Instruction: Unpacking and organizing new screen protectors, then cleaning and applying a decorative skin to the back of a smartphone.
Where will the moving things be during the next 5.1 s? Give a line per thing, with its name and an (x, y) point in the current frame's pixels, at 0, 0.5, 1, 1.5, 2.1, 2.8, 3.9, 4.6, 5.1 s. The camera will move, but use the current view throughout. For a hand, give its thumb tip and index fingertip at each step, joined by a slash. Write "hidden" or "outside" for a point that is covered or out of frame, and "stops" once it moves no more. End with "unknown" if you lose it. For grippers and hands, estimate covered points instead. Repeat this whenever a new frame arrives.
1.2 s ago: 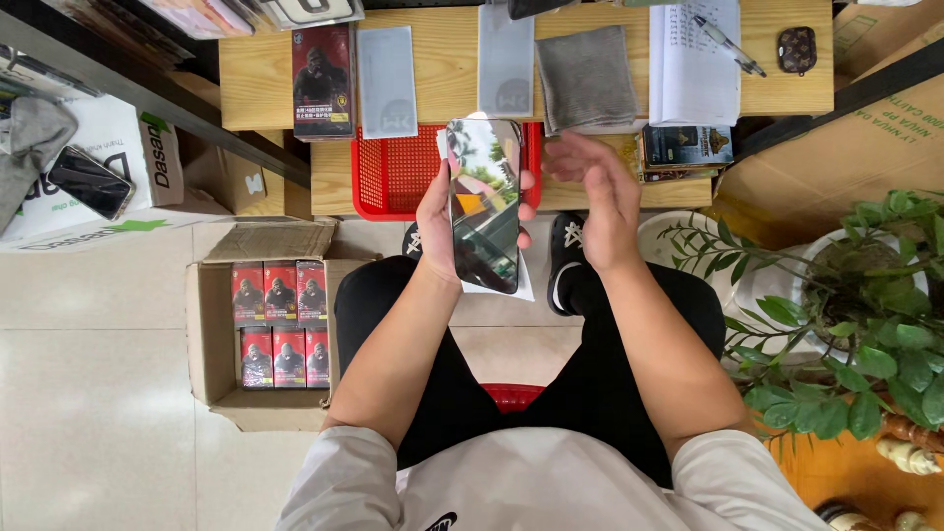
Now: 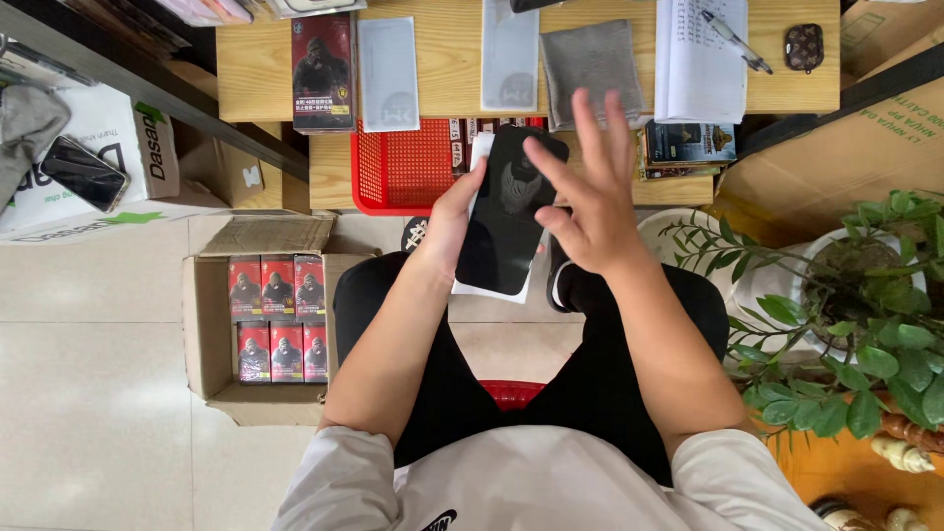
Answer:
black glass screen protector with eagle print: (509, 209) (484, 182) (526, 226) (536, 242) (561, 236) (687, 173) (666, 187) (656, 178) (629, 180)
white paper sleeve: (501, 295) (458, 273) (505, 176) (511, 181) (514, 300) (533, 235) (537, 240) (544, 277) (560, 273)
left hand: (487, 158)/(531, 178) (440, 139)/(519, 149) (506, 185)/(552, 193) (515, 186)/(554, 198) (537, 185)/(566, 210) (544, 228)/(536, 234) (547, 239)/(536, 244) (567, 253)/(557, 268) (557, 215)/(580, 233)
right hand: (544, 215)/(531, 143) (475, 311)/(441, 260) (551, 228)/(529, 155) (573, 216)/(548, 144) (652, 191)/(547, 162) (828, 130)/(709, 88) (782, 130)/(656, 110) (771, 118)/(649, 95) (735, 121)/(637, 97)

